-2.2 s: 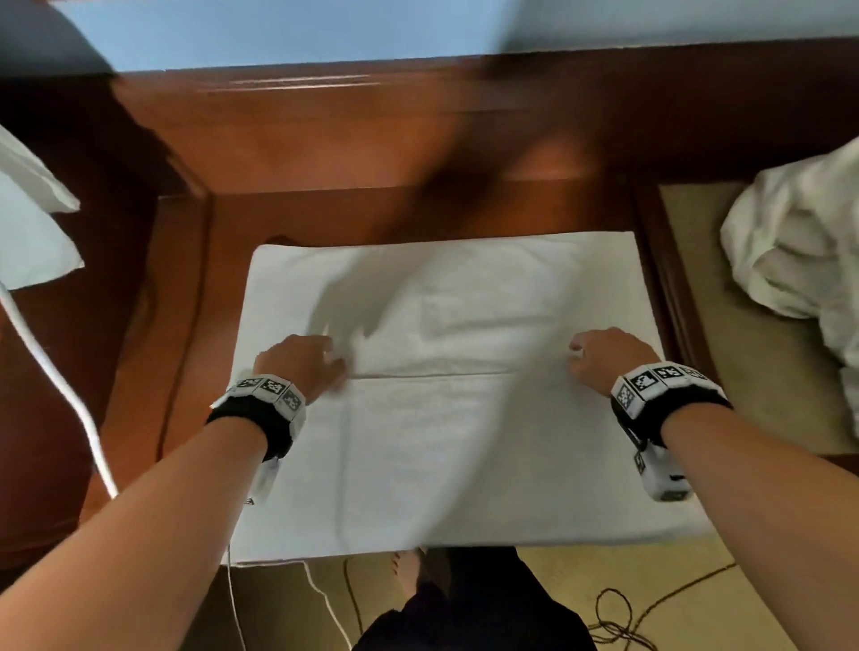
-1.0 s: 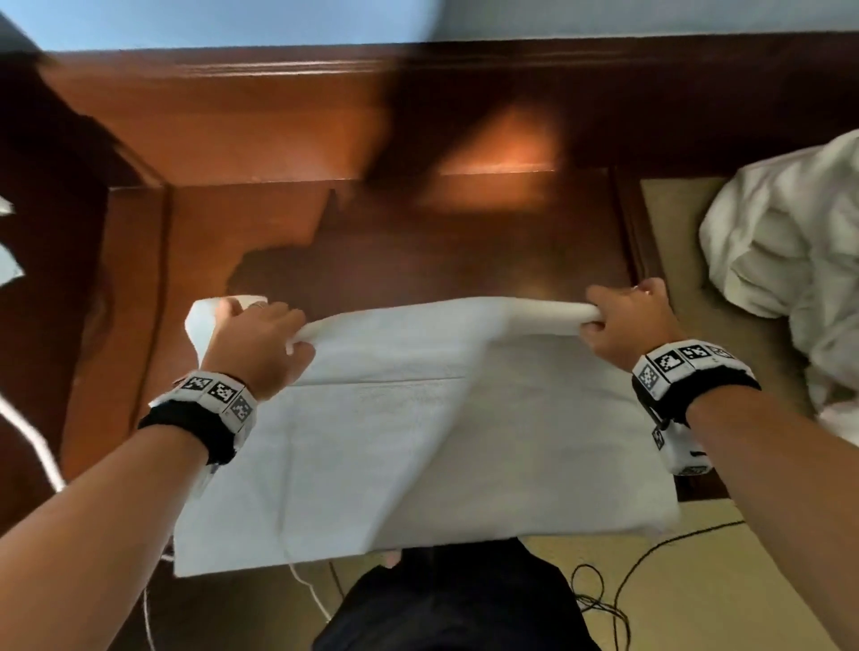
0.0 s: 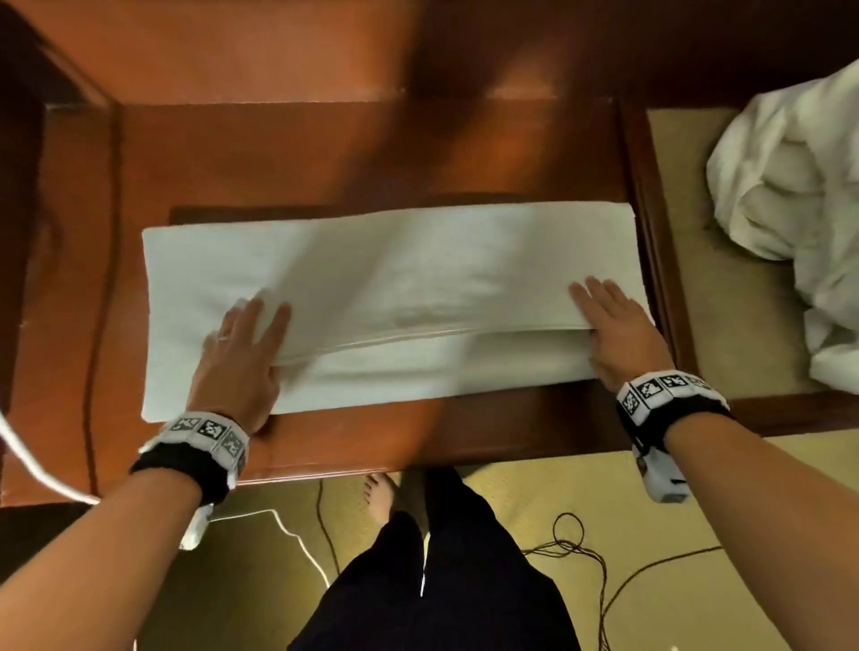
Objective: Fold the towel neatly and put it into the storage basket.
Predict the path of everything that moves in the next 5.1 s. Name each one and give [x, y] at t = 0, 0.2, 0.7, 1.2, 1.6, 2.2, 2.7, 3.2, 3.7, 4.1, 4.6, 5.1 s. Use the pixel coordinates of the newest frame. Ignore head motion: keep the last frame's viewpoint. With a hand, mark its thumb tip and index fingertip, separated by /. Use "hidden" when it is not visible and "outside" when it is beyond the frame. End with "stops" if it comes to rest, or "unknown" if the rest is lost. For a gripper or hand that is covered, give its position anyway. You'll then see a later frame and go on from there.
white hotel towel with gold lettering: [403, 302] [403, 317] [404, 317] [405, 330] [408, 328] [412, 323] [420, 316] [449, 267] [446, 296] [478, 258] [458, 292] [456, 301]
left hand: [275, 370]/[284, 309] [286, 422]/[297, 354] [238, 406]/[257, 350] [225, 432]/[233, 379] [352, 391]/[334, 340] [377, 358]/[343, 296] [379, 345]/[340, 300] [349, 279]/[342, 231] [324, 377]/[375, 329] [403, 290]/[416, 273] [359, 378]/[368, 356] [371, 397]/[372, 361]
right hand: [608, 350]/[577, 291] [618, 379]/[584, 322] [575, 381]/[547, 337] [526, 404]/[517, 361] [465, 381]/[469, 333] [621, 337]/[642, 306] [621, 295]/[627, 281] [577, 174]/[591, 140] [439, 388]/[432, 353] [538, 341]/[538, 317] [501, 426]/[501, 400] [495, 418]/[495, 405]

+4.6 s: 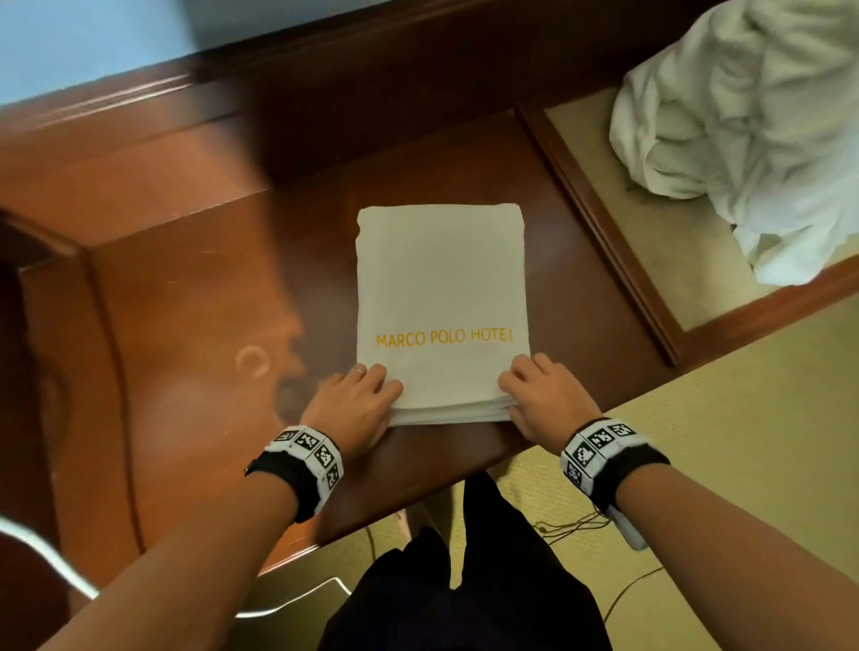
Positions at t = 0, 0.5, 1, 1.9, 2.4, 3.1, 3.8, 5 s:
white hotel towel with gold lettering: [443, 311] [444, 317] [444, 322] [444, 327] [567, 269] outside outside outside
left hand: [382, 416]/[384, 394] [398, 430]/[389, 397] [392, 446]/[392, 420] [422, 361]/[394, 353] [558, 273]/[528, 247] outside outside outside
right hand: [520, 414]/[512, 392] [513, 408]/[509, 397] [524, 444]/[518, 420] [484, 357]/[498, 355] [639, 281]/[661, 283] outside outside outside

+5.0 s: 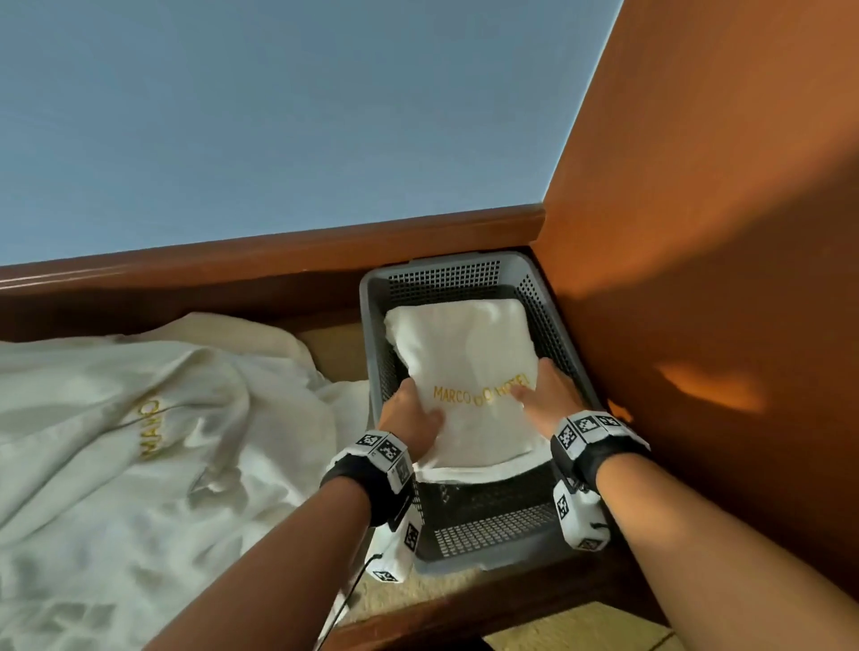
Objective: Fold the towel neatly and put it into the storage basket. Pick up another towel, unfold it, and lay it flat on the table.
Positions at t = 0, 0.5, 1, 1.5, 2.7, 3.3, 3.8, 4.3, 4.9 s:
white hotel towel with gold lettering: [470, 385] [482, 410] [489, 401] stops
white hotel towel with gold lettering: [201, 443] [201, 443] [201, 443] [168, 503] hidden hidden outside outside outside
left hand: [438, 409]/[423, 397] [435, 426]/[421, 432] [169, 374]/[167, 369] [51, 440]/[50, 438] unknown
right hand: [514, 387]/[532, 383] [562, 414]/[559, 404] [321, 374]/[335, 379] [215, 411]/[237, 399] unknown

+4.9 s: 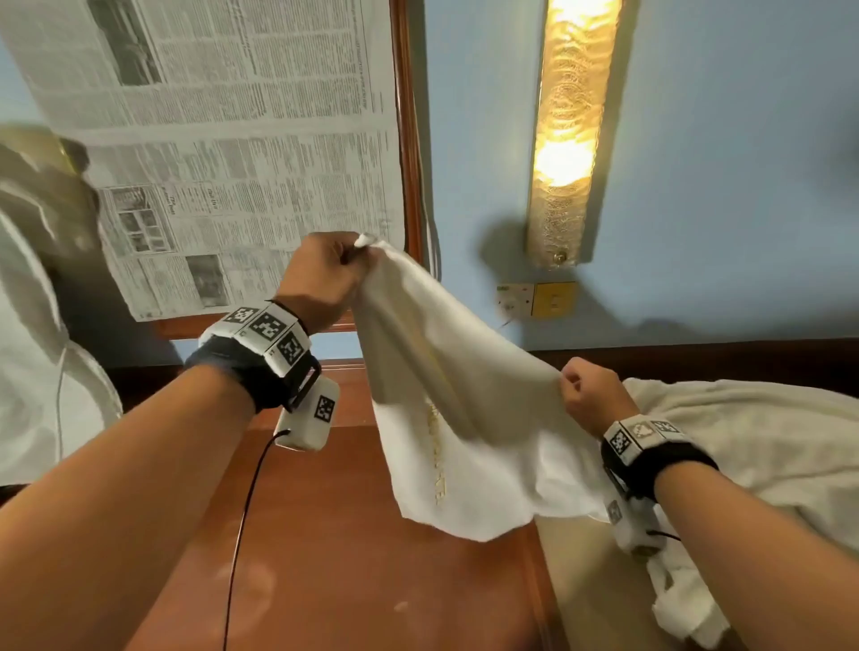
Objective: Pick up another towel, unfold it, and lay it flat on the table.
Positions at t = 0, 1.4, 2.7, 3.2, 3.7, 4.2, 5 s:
white hotel towel with gold lettering: [463, 409] [702, 437] [734, 647] outside outside outside outside
left hand: [373, 247]/[366, 277] [729, 255]/[681, 310] [687, 293]/[642, 370] [388, 466]/[349, 568] outside/[44, 511] [83, 526]/[141, 593] [462, 531]/[457, 616]
right hand: [562, 380]/[565, 392] [745, 245]/[784, 301] [748, 435]/[765, 452] outside/[348, 642] outside [297, 583]/[258, 596] [516, 588]/[546, 610]

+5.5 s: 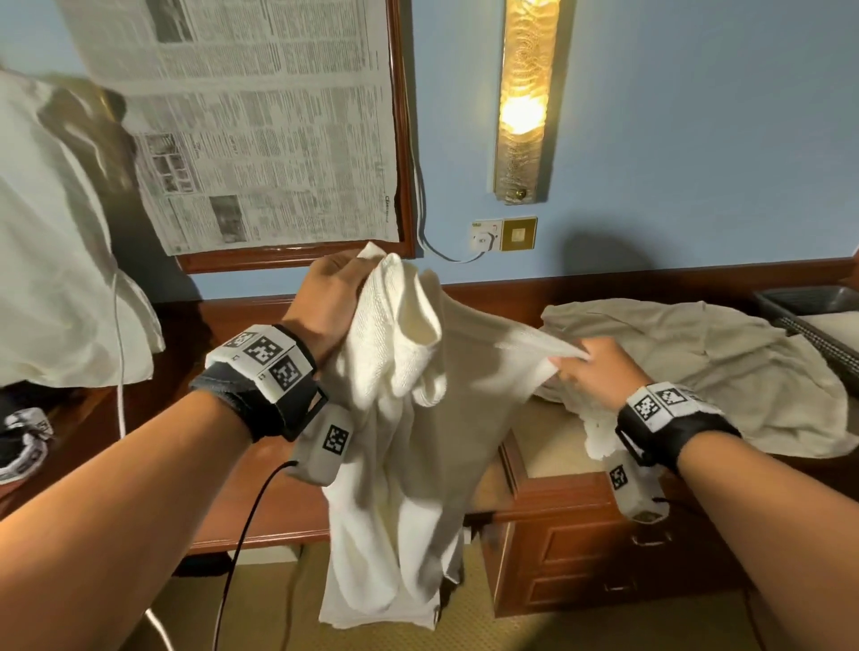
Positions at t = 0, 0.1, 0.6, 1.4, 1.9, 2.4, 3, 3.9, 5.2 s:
white hotel towel with gold lettering: [416, 430] [401, 432] [288, 339] [275, 288] [338, 349] [368, 382] [359, 461] [341, 471] [387, 450]
left hand: [377, 256]/[393, 274] [367, 251]/[382, 275] [187, 96]/[218, 110] [243, 46]/[232, 47] [325, 170]/[331, 208] [356, 172]/[356, 208] [273, 266]/[282, 281] [361, 301]/[354, 318] [395, 298]/[413, 300]
right hand: [553, 360]/[554, 369] [554, 324]/[534, 315] [293, 94]/[275, 87] [242, 51]/[225, 58] [307, 138]/[340, 152] [397, 161]/[391, 174] [447, 460]/[467, 469] [372, 379]/[376, 367] [484, 407]/[481, 383]

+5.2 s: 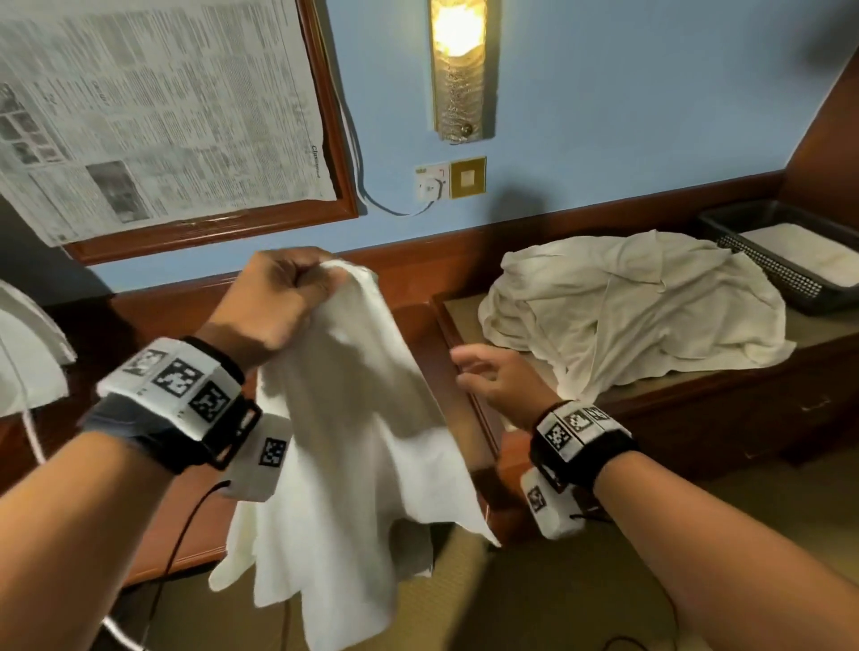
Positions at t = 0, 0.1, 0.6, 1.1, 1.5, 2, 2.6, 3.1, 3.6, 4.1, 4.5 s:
white hotel towel with gold lettering: [356, 456] [364, 453] [425, 419] [476, 382] [398, 487] [252, 436] [181, 440] [238, 453] [264, 491] [261, 557] [261, 548]
left hand: [338, 275]/[360, 275] [363, 283]/[387, 278] [355, 300]/[360, 304] [378, 354]/[380, 384] [380, 305]/[378, 321] [150, 430]/[166, 428] [108, 381]/[123, 389] [77, 514]/[82, 491] [56, 527]/[15, 547] [47, 548]/[62, 538] outside
right hand: [458, 380]/[451, 354] [405, 351]/[397, 316] [377, 203]/[368, 213] [455, 130]/[472, 155] [411, 344]/[425, 360] [188, 207]/[241, 234] [52, 184]/[151, 206] [269, 231]/[287, 230] [342, 292]/[357, 294] [430, 414]/[440, 430] [486, 423]/[475, 412]

